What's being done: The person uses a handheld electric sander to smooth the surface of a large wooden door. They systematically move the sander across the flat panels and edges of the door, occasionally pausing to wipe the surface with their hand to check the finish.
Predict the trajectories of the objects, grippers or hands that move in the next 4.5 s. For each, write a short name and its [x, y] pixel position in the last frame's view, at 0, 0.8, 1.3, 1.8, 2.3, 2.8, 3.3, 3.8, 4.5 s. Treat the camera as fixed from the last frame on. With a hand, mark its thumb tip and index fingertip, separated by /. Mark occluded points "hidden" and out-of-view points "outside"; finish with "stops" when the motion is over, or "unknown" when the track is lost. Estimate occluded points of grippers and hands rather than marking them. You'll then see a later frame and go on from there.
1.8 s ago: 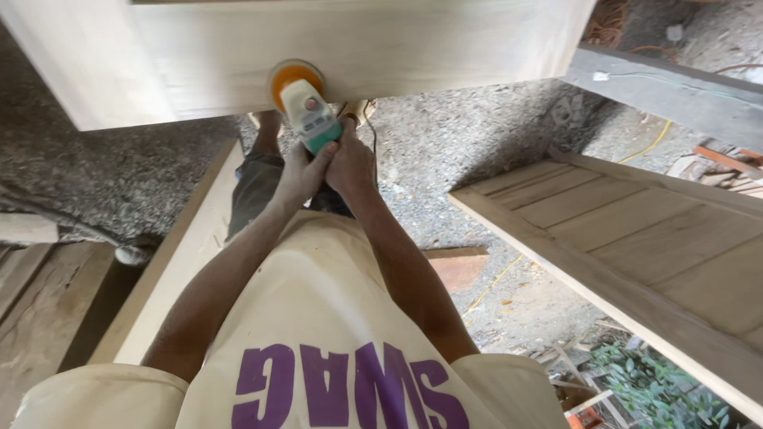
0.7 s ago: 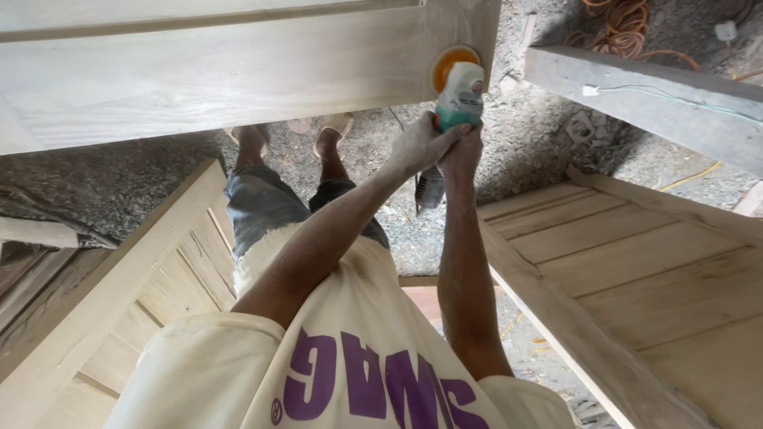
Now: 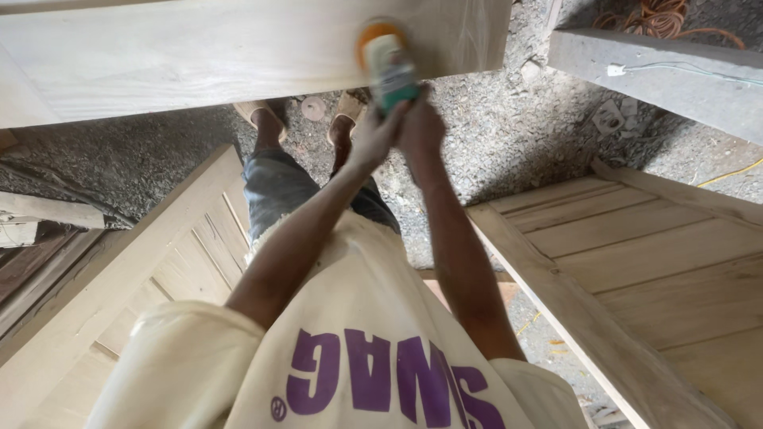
teal electric sander with orange disc: [391, 77] [222, 85] [50, 115] [22, 87] [32, 109] [15, 80] [21, 71] [232, 42] [432, 38]
left hand: [401, 107]/[396, 107] [215, 117]/[239, 113] [47, 136]/[104, 125] [13, 116]/[82, 105] [40, 133]/[86, 118] [38, 103]/[87, 99] [13, 90]/[74, 91] [218, 60]/[243, 71] [435, 55]/[416, 74]
right hand: [389, 104]/[419, 91] [234, 117]/[266, 92] [94, 135]/[108, 114] [69, 102]/[80, 80] [72, 124]/[73, 97] [49, 100]/[40, 68] [63, 92]/[76, 73] [241, 66]/[274, 41] [435, 48]/[440, 51]

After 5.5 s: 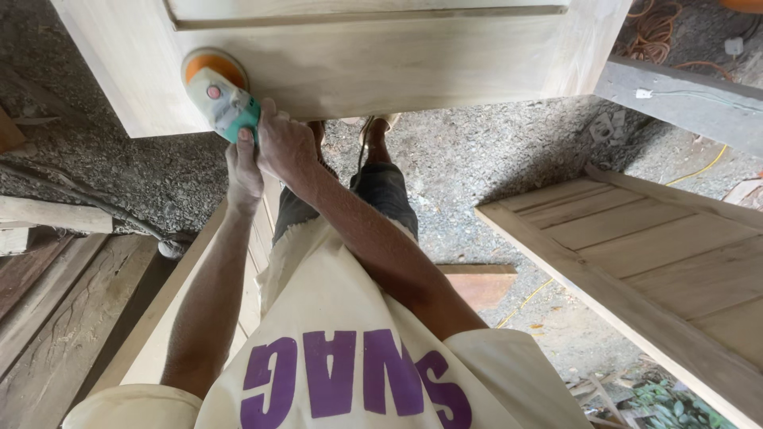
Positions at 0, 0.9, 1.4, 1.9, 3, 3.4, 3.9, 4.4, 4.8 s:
teal electric sander with orange disc: [229, 107] [562, 110] [431, 88] [228, 123] [569, 120] [440, 103] [219, 124] [336, 114] [470, 116]
left hand: [243, 131]/[267, 128] [298, 77]/[238, 34] [327, 120]/[302, 76] [116, 91]/[75, 51] [535, 147]/[527, 109] [458, 128]/[434, 122] [242, 153]/[252, 138] [362, 142]/[358, 133] [496, 141]/[475, 128]
right hand: [258, 138]/[269, 120] [536, 114]/[561, 105] [407, 102]/[443, 87] [248, 162]/[266, 125] [542, 129]/[575, 119] [423, 128]/[457, 110] [246, 158]/[262, 133] [342, 150]/[365, 125] [467, 143]/[489, 127]

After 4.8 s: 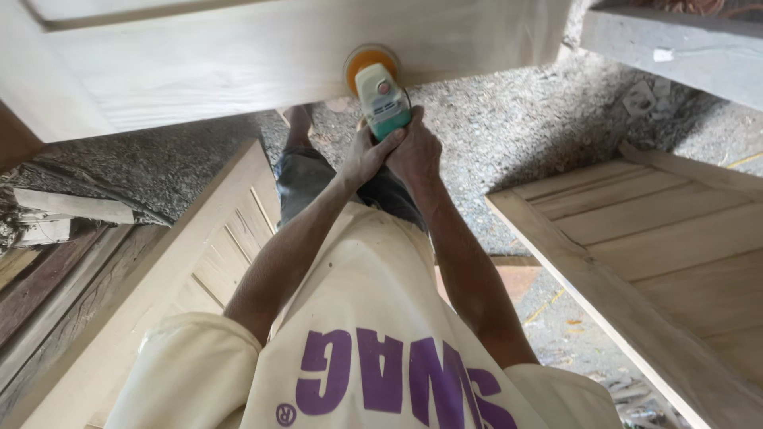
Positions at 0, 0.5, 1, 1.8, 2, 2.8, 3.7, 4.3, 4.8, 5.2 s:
teal electric sander with orange disc: [381, 101] [521, 100] [447, 104] [153, 118] [122, 122] [138, 122] [271, 120] [432, 108] [585, 128] [741, 161]
left hand: [404, 130]/[395, 115] [539, 124]/[520, 118] [465, 133]/[451, 124] [164, 150]/[196, 139] [136, 145]/[179, 138] [148, 145]/[184, 137] [281, 152]/[292, 139] [449, 139]/[438, 128] [489, 95]/[501, 48] [352, 40]/[273, 19]
right hand: [385, 132]/[410, 113] [498, 115]/[536, 107] [433, 125]/[464, 112] [178, 153]/[197, 126] [165, 155]/[171, 129] [177, 144]/[187, 123] [281, 151]/[306, 123] [422, 132]/[450, 119] [558, 139]/[579, 128] [761, 150]/[747, 138]

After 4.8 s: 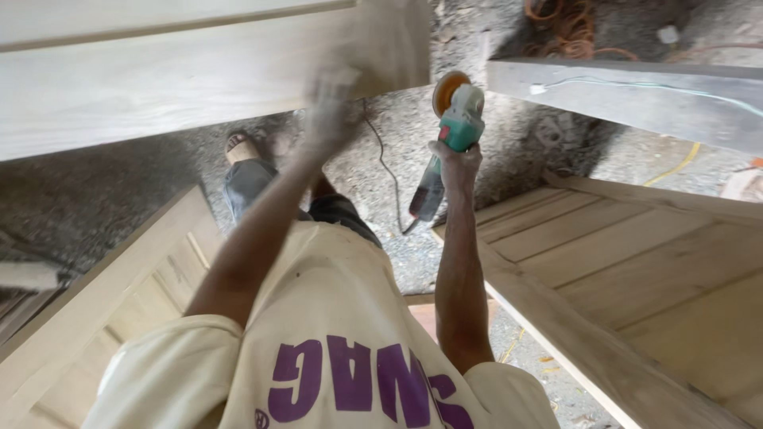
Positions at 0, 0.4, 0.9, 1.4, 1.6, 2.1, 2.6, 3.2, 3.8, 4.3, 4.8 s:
teal electric sander with orange disc: [455, 131] [575, 141] outside outside outside outside outside outside outside outside outside
left hand: [367, 109]/[360, 65] [236, 70]/[156, 52] outside [428, 2]/[369, 28] outside/[373, 15] outside/[360, 4] outside outside outside outside outside
right hand: [434, 142]/[453, 133] [584, 129]/[575, 121] outside outside outside outside outside unknown

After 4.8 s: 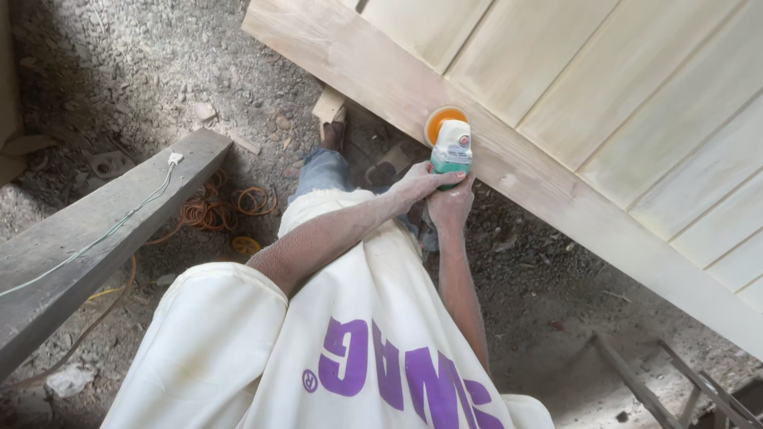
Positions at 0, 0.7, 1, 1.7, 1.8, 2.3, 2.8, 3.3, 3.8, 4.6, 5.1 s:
teal electric sander with orange disc: [451, 151] [362, 81] [286, 33] [283, 21] [283, 21] [292, 22] [320, 40] [293, 27] [353, 69] [389, 69] [397, 78]
left hand: [461, 174]/[459, 174] [369, 92]/[377, 102] [290, 41]/[310, 52] [283, 28]/[308, 40] [284, 27]/[310, 40] [287, 28]/[312, 44] [316, 42]/[335, 56] [288, 27]/[312, 43] [354, 77]/[364, 85] [392, 82]/[393, 97] [400, 96]/[397, 109]
right hand: [429, 171]/[456, 166] [358, 117]/[384, 99] [296, 76]/[325, 47] [283, 54]/[315, 38] [283, 54]/[316, 39] [291, 52]/[328, 36] [308, 60]/[337, 50] [298, 51]/[326, 42] [336, 92]/[363, 86] [371, 89]/[396, 87] [377, 97]/[400, 99]

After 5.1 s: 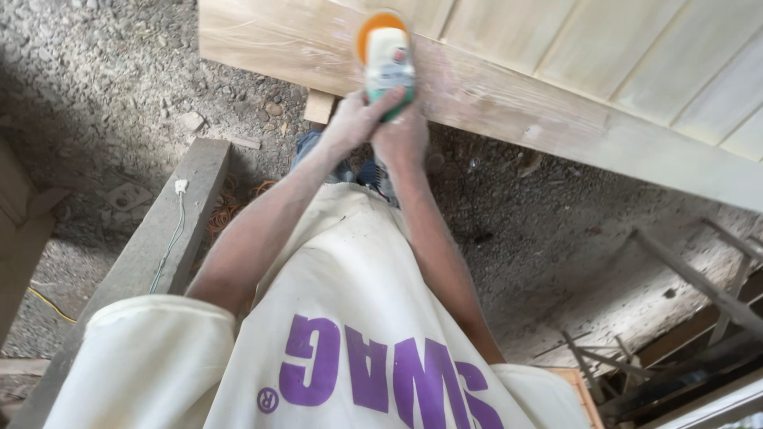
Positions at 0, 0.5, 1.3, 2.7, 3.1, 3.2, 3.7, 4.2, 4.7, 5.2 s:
teal electric sander with orange disc: [389, 72] [475, 99] [613, 170] [498, 150] [374, 103] [358, 99] [501, 162] [413, 107] [356, 101] [486, 148]
left hand: [398, 97]/[396, 102] [491, 118]/[473, 117] [541, 168]/[546, 140] [286, 37]/outside [277, 10]/outside [273, 7]/outside [339, 54]/outside [396, 145]/[389, 131] [376, 139]/[370, 136] [493, 171]/[469, 159]
right hand: [372, 100]/[397, 90] [463, 116]/[483, 116] [590, 174]/[609, 166] [471, 156]/[503, 148] [360, 142]/[398, 118] [349, 142]/[385, 117] [471, 167]/[499, 157] [387, 134]/[422, 123] [352, 140]/[381, 123] [463, 150]/[493, 146]

